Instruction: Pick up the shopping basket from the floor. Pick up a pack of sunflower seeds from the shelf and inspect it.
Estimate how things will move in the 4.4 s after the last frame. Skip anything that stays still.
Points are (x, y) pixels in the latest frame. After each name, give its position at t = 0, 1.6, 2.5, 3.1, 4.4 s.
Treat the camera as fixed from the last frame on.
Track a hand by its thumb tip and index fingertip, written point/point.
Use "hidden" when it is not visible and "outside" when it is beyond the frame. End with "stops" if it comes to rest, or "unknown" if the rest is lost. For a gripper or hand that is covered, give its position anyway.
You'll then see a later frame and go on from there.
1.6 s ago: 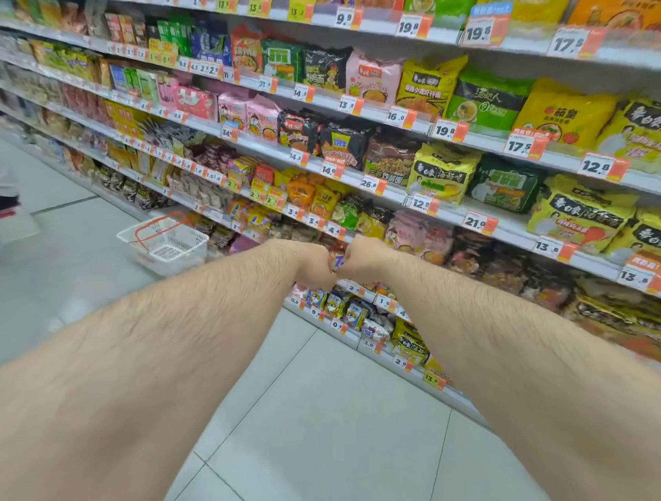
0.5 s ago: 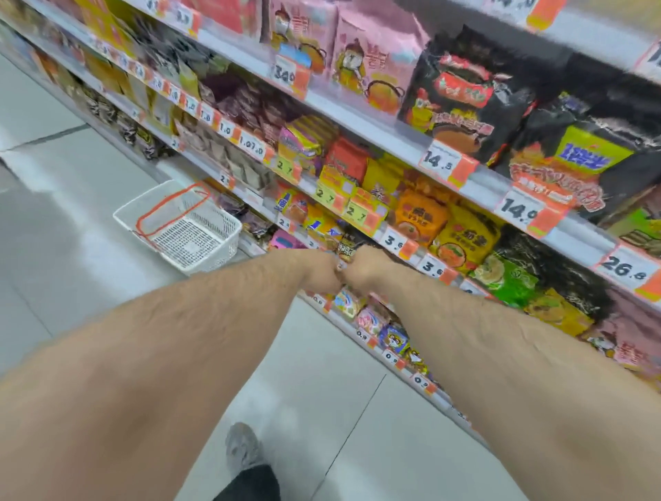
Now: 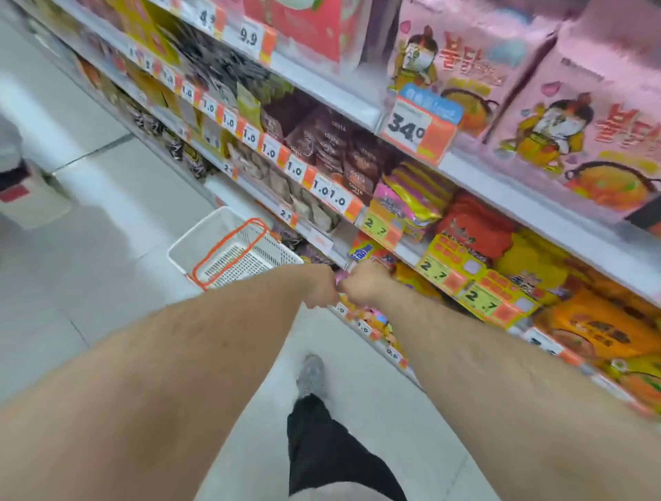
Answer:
white shopping basket with orange handles: (233, 258) (231, 258) (304, 360) outside hidden
left hand: (329, 296)/(324, 300) (232, 233)/(227, 237) (323, 364)/(302, 373) outside unknown
right hand: (337, 282)/(351, 296) (232, 236)/(221, 239) (321, 362)/(311, 353) outside unknown

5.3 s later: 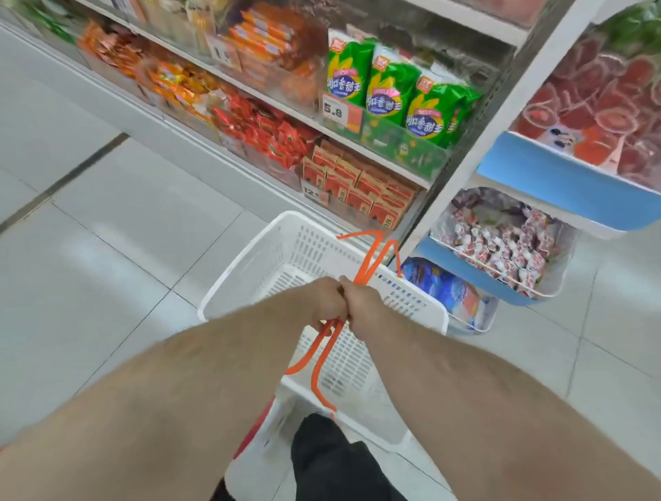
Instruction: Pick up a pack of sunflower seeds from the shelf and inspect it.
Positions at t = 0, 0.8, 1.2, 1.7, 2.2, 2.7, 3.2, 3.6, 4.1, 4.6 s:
white shopping basket with orange handles: (325, 325) (305, 266) (304, 269) (300, 276) stops
clear plastic bin of sunflower seed packs: (358, 188) (358, 188) (358, 188) (354, 187) (356, 188) (356, 191) (356, 191) (351, 194) (347, 209) (345, 218)
left hand: (338, 318)/(348, 312) (287, 243)/(285, 248) (274, 229)/(267, 217) (316, 205)/(317, 193) (315, 209)/(315, 195) (307, 220)/(305, 221) (315, 194)/(314, 194) (312, 175)/(318, 187) (310, 197)/(315, 202) (310, 204)/(312, 211)
right hand: (337, 275)/(334, 291) (349, 281)/(349, 280) (369, 293)/(379, 294) (341, 219)/(350, 205) (343, 211)/(353, 205) (343, 213)/(353, 205) (346, 205)/(351, 204) (338, 201)/(346, 208) (333, 220)/(344, 225) (333, 228)/(343, 233)

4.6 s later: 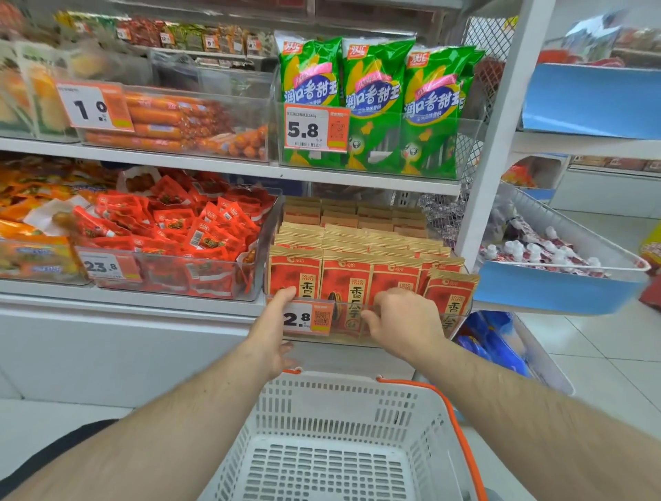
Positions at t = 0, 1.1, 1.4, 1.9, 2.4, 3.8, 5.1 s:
clear plastic bin of sunflower seed packs: (367, 284) (351, 287) stops
red and gold sunflower seed pack: hidden hidden hidden hidden (296, 193) (341, 329) (339, 348)
left hand: (298, 288)/(298, 307) (294, 224)/(290, 216) (290, 222)/(289, 216) (276, 215)/(282, 217) (288, 236)/(277, 223) (324, 264)/(350, 276) (321, 280)/(348, 299)
right hand: (361, 302)/(376, 307) (283, 213)/(306, 211) (279, 217)/(296, 221) (274, 209)/(297, 213) (284, 199)/(310, 215) (352, 282)/(357, 292) (357, 322)/(348, 349)

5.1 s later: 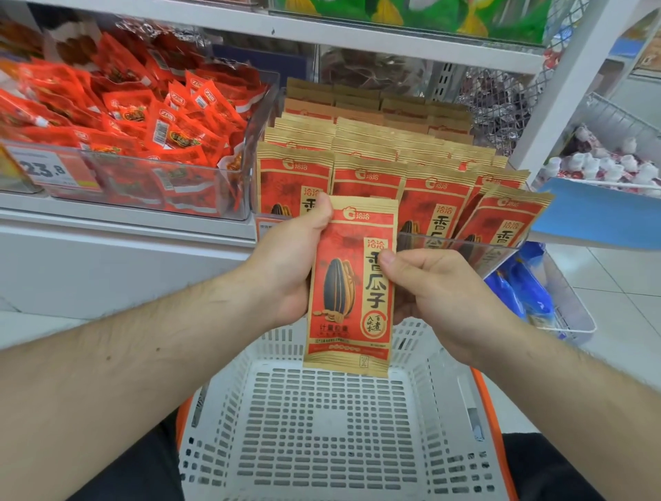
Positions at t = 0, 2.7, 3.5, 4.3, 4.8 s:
red and gold sunflower seed pack: (352, 285) (348, 271) (333, 265) (362, 287) (354, 285)
left hand: (331, 194)/(367, 221) (364, 197)/(379, 244) (327, 201)/(370, 225) (331, 207)/(373, 222) (321, 202)/(363, 223)
right hand: (378, 253)/(363, 286) (337, 305)/(380, 330) (346, 302)/(376, 311) (400, 224)/(392, 263) (385, 248)/(377, 285)

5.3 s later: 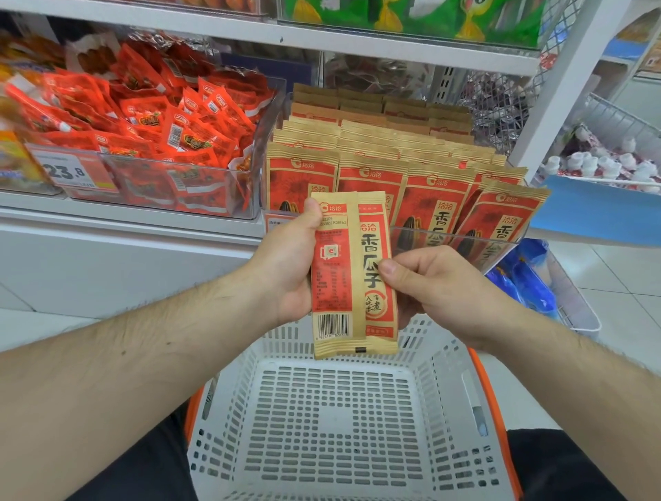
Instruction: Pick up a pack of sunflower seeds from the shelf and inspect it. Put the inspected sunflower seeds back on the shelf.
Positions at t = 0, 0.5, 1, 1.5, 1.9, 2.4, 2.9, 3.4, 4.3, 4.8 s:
red and gold sunflower seed pack: (353, 274) (353, 268) (368, 296) (364, 299) (353, 274) (351, 274) (364, 260) (394, 221) (443, 59) (428, 64)
left hand: (312, 201)/(356, 224) (329, 206)/(358, 230) (386, 221)/(410, 279) (380, 230)/(405, 292) (349, 204)/(370, 242) (338, 206)/(362, 242) (323, 181)/(382, 203) (359, 218)/(370, 210) (296, 97)/(292, 96) (327, 112)/(320, 100)
right hand: (381, 264)/(367, 296) (365, 309)/(368, 301) (387, 249)/(385, 276) (375, 253)/(375, 280) (361, 318)/(381, 334) (365, 338)/(374, 350) (353, 265)/(359, 259) (394, 228)/(381, 237) (443, 79)/(435, 71) (428, 86)/(422, 79)

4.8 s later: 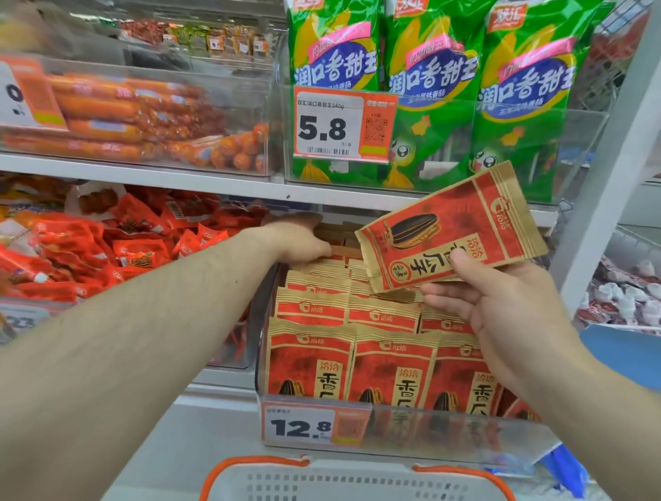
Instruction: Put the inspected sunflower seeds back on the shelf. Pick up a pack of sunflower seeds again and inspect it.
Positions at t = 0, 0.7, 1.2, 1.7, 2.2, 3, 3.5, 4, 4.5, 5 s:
red and gold sunflower seed pack: (449, 229) (353, 212) (315, 239) (310, 244) (306, 232) hidden hidden hidden hidden hidden
red and gold sunflower seed pack: hidden hidden hidden hidden hidden hidden (317, 262) (312, 251) (370, 235) (350, 282)
left hand: (334, 249)/(325, 234) (338, 279)/(330, 264) (329, 283)/(330, 270) (331, 285)/(331, 274) (331, 290)/(331, 276) (339, 302)/(326, 276) (312, 353)/(323, 280) (319, 350)/(325, 278) (329, 282)/(331, 277) (290, 221)/(294, 256)
right hand: (451, 250)/(445, 243) (370, 216)/(363, 227) (333, 231)/(321, 236) (328, 234)/(335, 245) (283, 240)/(297, 246) (307, 255)/(314, 277) (281, 241)/(307, 251) (319, 240)/(326, 252) (423, 234)/(399, 239) (421, 261)/(409, 276)

